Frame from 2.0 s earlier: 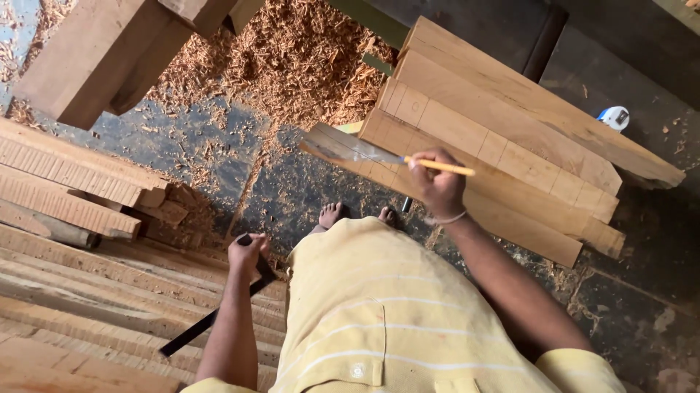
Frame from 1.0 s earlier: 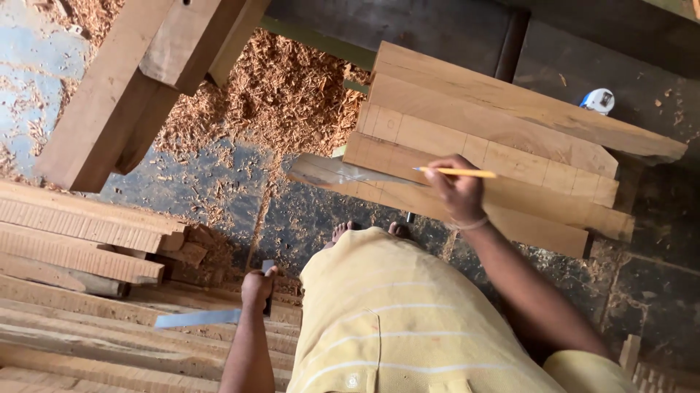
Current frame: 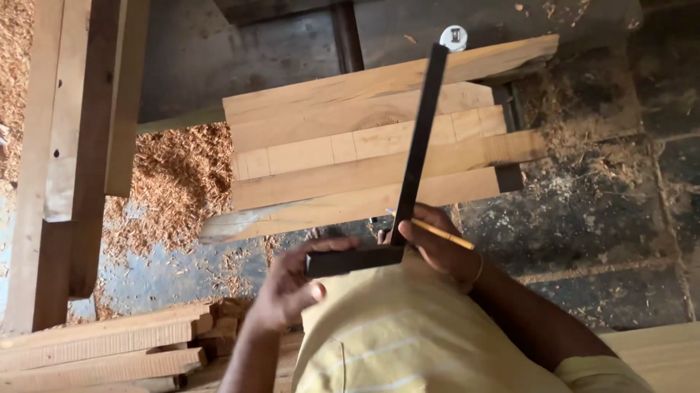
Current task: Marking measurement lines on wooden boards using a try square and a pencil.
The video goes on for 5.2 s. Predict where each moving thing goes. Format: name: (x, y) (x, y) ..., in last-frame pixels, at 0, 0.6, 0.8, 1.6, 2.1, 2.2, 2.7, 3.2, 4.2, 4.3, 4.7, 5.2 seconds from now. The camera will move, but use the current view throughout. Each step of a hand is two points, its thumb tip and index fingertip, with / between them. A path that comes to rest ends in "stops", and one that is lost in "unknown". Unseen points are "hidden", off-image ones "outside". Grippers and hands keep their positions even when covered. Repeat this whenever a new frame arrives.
black metal try square: (416, 175) (326, 180) (329, 178) (332, 170) (330, 168) (330, 168) (331, 169) (331, 170) (332, 174) (332, 173) (352, 166) (350, 167)
yellow pencil with blue tip: (433, 230) (387, 210) (414, 210) (376, 204) (363, 187) (362, 184) (354, 179) (346, 178) (356, 145) (380, 153) (400, 180) (399, 180)
left hand: (323, 292)/(346, 245) (315, 262)/(309, 239) (315, 258)/(309, 234) (319, 249)/(313, 227) (316, 249)/(313, 224) (316, 249)/(312, 224) (317, 251)/(313, 225) (315, 251)/(312, 225) (316, 250)/(314, 230) (316, 250)/(315, 228) (336, 246)/(336, 224) (333, 246)/(333, 226)
right hand: (402, 225)/(387, 226) (369, 196)/(368, 180) (387, 194)/(384, 187) (361, 197)/(363, 189) (349, 182)/(351, 172) (348, 179)/(349, 169) (342, 176)/(340, 164) (338, 176)/(335, 161) (343, 144)/(347, 151) (363, 152)/(364, 154) (389, 174)/(388, 167) (386, 174)/(385, 167)

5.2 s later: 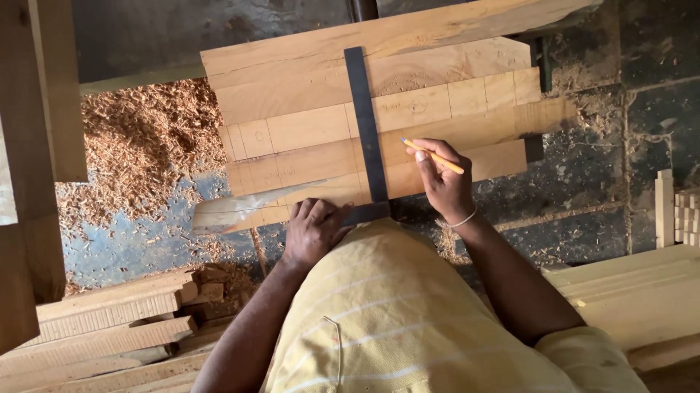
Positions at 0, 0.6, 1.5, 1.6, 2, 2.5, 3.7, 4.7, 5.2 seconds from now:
black metal try square: (367, 138) (369, 135) (367, 136) (366, 136) (367, 139) (366, 141) (328, 147) (259, 147) (373, 137)
yellow pencil with blue tip: (433, 156) (419, 149) (402, 142) (403, 142) (399, 144) (401, 193) (411, 179) (409, 200) (468, 185)
left hand: (351, 228)/(351, 206) (352, 229)/(351, 202) (350, 230)/(349, 206) (350, 230)/(348, 206) (348, 231)/(348, 206) (348, 232)/(349, 206) (324, 243)/(319, 221) (291, 238)/(273, 222) (358, 231)/(355, 208)
right hand: (419, 149)/(416, 140) (406, 143)/(403, 134) (390, 139)/(385, 126) (390, 140)/(385, 126) (388, 140)/(384, 128) (390, 190)/(385, 176) (387, 176)/(387, 171) (386, 200)/(388, 198) (445, 178)/(446, 174)

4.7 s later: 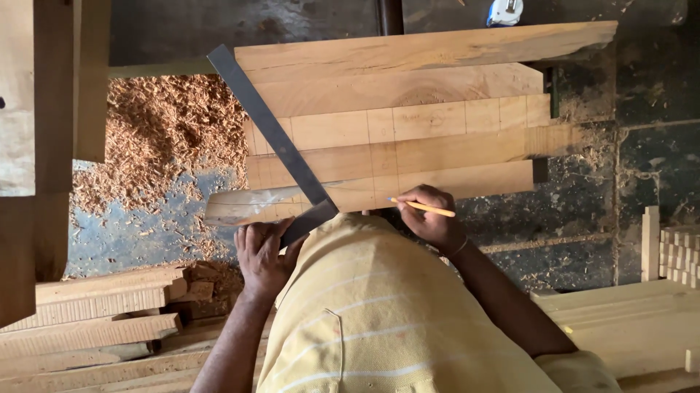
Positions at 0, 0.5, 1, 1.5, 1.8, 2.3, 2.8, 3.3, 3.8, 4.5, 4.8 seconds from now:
black metal try square: (282, 142) (393, 143) (446, 133) (451, 131) (451, 131) (453, 131) (452, 132) (453, 136) (475, 132) (485, 125) (485, 124)
yellow pencil with blue tip: (423, 206) (481, 196) (512, 179) (511, 177) (511, 177) (495, 141) (495, 177) (483, 99) (546, 159) (539, 151) (530, 143)
left hand: (304, 235)/(288, 216) (371, 233)/(369, 210) (421, 219)/(423, 196) (424, 219)/(429, 196) (425, 218)/(428, 195) (426, 218)/(430, 195) (424, 216)/(428, 194) (425, 221)/(428, 198) (445, 220)/(453, 194) (455, 213)/(464, 189) (457, 212)/(463, 188)
right hand: (401, 204)/(402, 202) (459, 188)/(460, 184) (496, 172)/(497, 162) (495, 172)/(496, 161) (496, 171)/(495, 161) (481, 137)/(480, 123) (483, 173)/(480, 159) (470, 103)/(473, 117) (532, 154)/(530, 144) (527, 143)/(530, 137) (520, 137)/(522, 127)

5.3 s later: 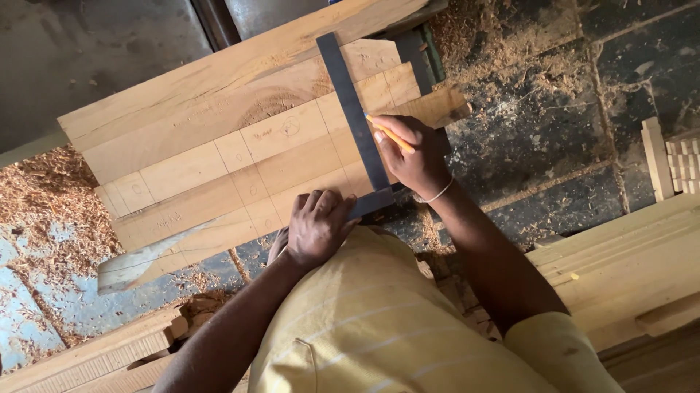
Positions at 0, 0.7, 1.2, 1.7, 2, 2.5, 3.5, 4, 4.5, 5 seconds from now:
black metal try square: (358, 123) (355, 129) (316, 145) (194, 209) (199, 267) (277, 306) (161, 314) (206, 113) (386, 46) (427, 21)
yellow pencil with blue tip: (390, 134) (385, 132) (394, 116) (361, 62) (336, 62) (334, 179) (407, 50) (437, 86) (506, 60) (509, 82)
left hand: (356, 223)/(353, 198) (352, 227)/(350, 204) (334, 241)/(324, 219) (301, 254)/(275, 252) (277, 270)/(252, 271) (291, 302)/(300, 307) (199, 303)/(175, 303) (301, 203)/(275, 184) (393, 151)/(383, 129) (420, 132)/(420, 104)
right hand: (378, 132)/(374, 116) (370, 143)/(388, 151) (376, 122)/(374, 110) (351, 55)/(361, 73) (330, 60)/(338, 76) (315, 197)/(310, 188) (380, 64)/(386, 61) (410, 93)/(411, 93) (477, 66)/(478, 63) (488, 76)/(476, 66)

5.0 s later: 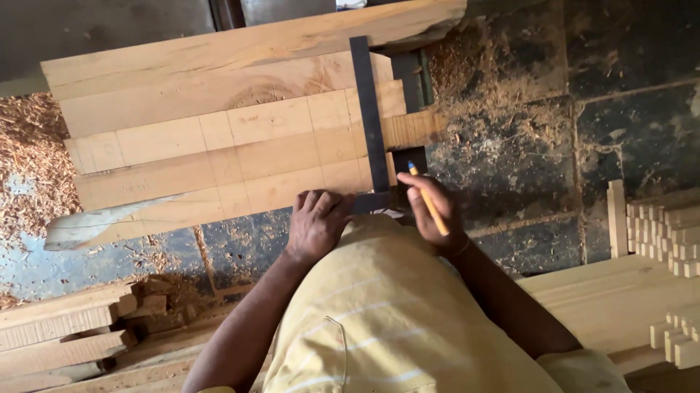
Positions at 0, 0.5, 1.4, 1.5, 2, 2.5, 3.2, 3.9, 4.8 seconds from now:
black metal try square: (372, 127) (370, 126) (368, 127) (368, 127) (370, 131) (295, 98) (329, 83) (349, 78) (350, 81)
yellow pencil with blue tip: (428, 200) (416, 204) (405, 186) (415, 213) (398, 80) (550, 166) (507, 174) (500, 149) (481, 114)
left hand: (351, 220)/(354, 196) (353, 219)/(353, 194) (352, 219)/(353, 194) (353, 219)/(353, 195) (350, 227)/(351, 199) (201, 85)/(218, 104) outside/(273, 9) (319, 24)/outside (317, 30)/(298, 3)
right hand: (411, 190)/(403, 178) (401, 195)/(395, 182) (392, 180)/(390, 170) (402, 206)/(396, 195) (382, 84)/(382, 91) (533, 154)/(529, 152) (494, 166)/(491, 163) (486, 141)/(485, 138) (462, 103)/(461, 101)

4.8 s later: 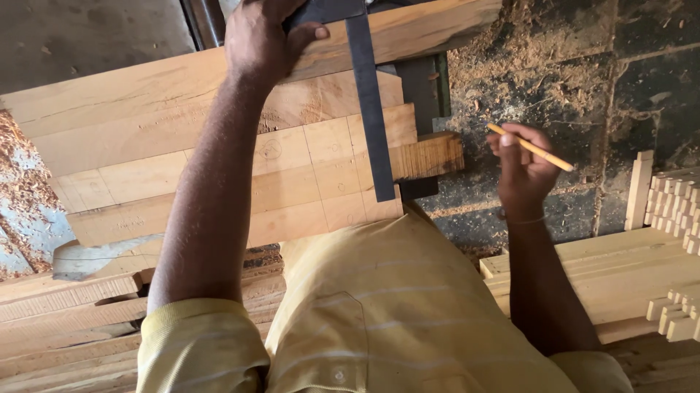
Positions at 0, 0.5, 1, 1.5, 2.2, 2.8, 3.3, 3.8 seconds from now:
black metal try square: (370, 96) (369, 101) (365, 102) (365, 103) (361, 113) (338, 115) stops
yellow pencil with blue tip: (530, 147) (450, 100) (402, 49) (392, 96) outside (494, 113) (454, 110) (394, 87)
left hand: (328, 36)/outside (330, 38)/outside (326, 41)/outside (326, 42)/outside (321, 49)/(296, 7) (293, 52)/(272, 8) stops
right hand: (508, 132)/(507, 126) (429, 89)/(430, 84) (388, 48)/(384, 30) (379, 94)/(377, 78) outside/(370, 2) (480, 107)/(473, 101) (438, 106)/(432, 99) (377, 86)/(375, 76)

